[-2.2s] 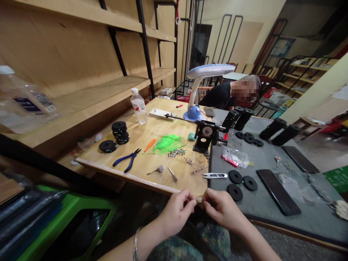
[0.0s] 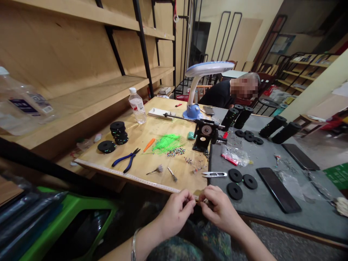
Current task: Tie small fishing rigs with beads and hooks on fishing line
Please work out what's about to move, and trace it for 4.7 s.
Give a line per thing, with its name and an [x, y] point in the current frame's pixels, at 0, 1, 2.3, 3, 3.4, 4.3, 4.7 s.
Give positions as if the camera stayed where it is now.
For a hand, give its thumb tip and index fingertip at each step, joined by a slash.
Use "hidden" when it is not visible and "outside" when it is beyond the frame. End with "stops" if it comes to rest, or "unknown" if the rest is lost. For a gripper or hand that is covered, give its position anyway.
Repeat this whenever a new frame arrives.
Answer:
black foam spool: [234, 191] [234, 191] [234, 191] [234, 191] [237, 192] [261, 190] [266, 200]
fishing line rig with beads: [197, 201] [198, 201] [197, 202] [197, 200] [197, 216] hidden hidden
left hand: [196, 201]/[194, 208] [197, 200]/[195, 208] [196, 206]/[195, 210] [197, 204]/[194, 210] [194, 214]/[191, 221] [162, 215]/[164, 220] [164, 219]/[167, 221]
right hand: [204, 203]/[202, 208] [203, 202]/[204, 208] [203, 205]/[203, 211] [201, 206]/[200, 211] [233, 190]/[234, 188] [263, 192]/[262, 188] [270, 202]/[260, 200]

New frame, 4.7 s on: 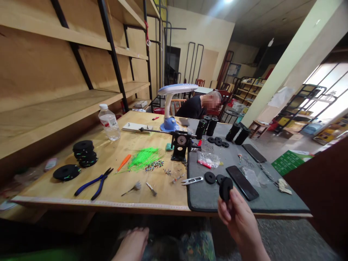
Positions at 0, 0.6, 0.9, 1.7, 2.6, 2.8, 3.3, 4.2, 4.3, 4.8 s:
black foam spool: [226, 189] [182, 215] [171, 205] [171, 210] [173, 218] [176, 228] [173, 230] [179, 219] stops
left hand: [144, 243]/[148, 244] [184, 231]/[180, 200] [175, 214]/[172, 192] [174, 221]/[174, 198] [175, 229]/[177, 207] [174, 245]/[181, 221] [167, 233]/[173, 223] [181, 221]/[176, 217] [181, 222]/[177, 217] [178, 208]/[177, 216]
right hand: [228, 190]/[223, 191] [189, 209]/[180, 218] [178, 225]/[175, 232] [175, 232]/[179, 243] [180, 221]/[182, 231] [179, 218]/[184, 227] [178, 230]/[176, 223] [178, 221]/[178, 221] [179, 222]/[178, 222] [181, 223]/[179, 222]

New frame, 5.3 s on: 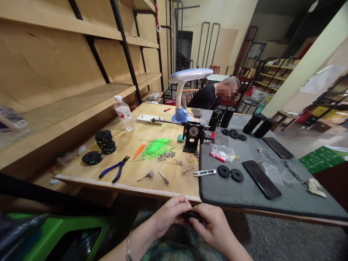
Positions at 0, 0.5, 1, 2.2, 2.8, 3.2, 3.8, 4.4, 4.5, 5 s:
left hand: [194, 206]/[190, 211] [188, 209]/[188, 207] [190, 210]/[187, 206] [187, 206]/[186, 203] [193, 214]/[189, 212] [188, 207]/[189, 203] [191, 215]/[190, 199] [192, 218]/[191, 201] [194, 218]/[190, 200] [189, 214]/[192, 206]
right hand: [192, 218]/[190, 219] [189, 218]/[189, 209] [188, 216]/[186, 210] [196, 208]/[195, 215] [192, 220]/[188, 219] [200, 206]/[201, 215] [194, 212]/[192, 217] [196, 209]/[194, 214] stops

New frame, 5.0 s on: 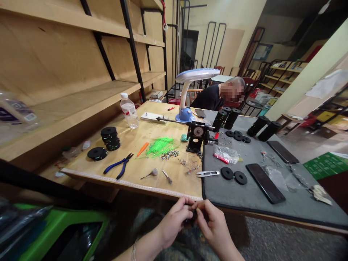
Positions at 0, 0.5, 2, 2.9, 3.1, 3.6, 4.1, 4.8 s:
black foam spool: [190, 217] [190, 216] [182, 209] [175, 214] [175, 214] [177, 214] [177, 213] [175, 210]
left hand: [193, 215]/[195, 207] [196, 213]/[195, 206] [182, 211]/[180, 203] [173, 215]/[171, 206] [173, 215]/[171, 206] [175, 216]/[173, 206] [174, 215]/[172, 206] [177, 207]/[175, 202]
right hand: [198, 209]/[195, 215] [196, 208]/[195, 214] [197, 181]/[195, 182] [204, 153]/[205, 155] [206, 155]/[206, 157] [196, 155]/[194, 155] [194, 155]/[195, 155] [186, 204]/[185, 213]

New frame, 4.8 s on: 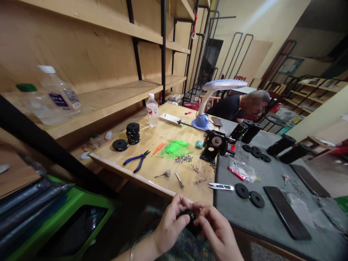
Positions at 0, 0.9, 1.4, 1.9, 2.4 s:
left hand: [190, 216]/[189, 210] [193, 226]/[191, 218] [193, 228]/[193, 216] [194, 228]/[193, 210] [192, 226]/[192, 210]
right hand: [201, 215]/[198, 224] [197, 222]/[197, 231] [196, 224]/[194, 230] [200, 218]/[195, 215] [199, 224]/[195, 229]

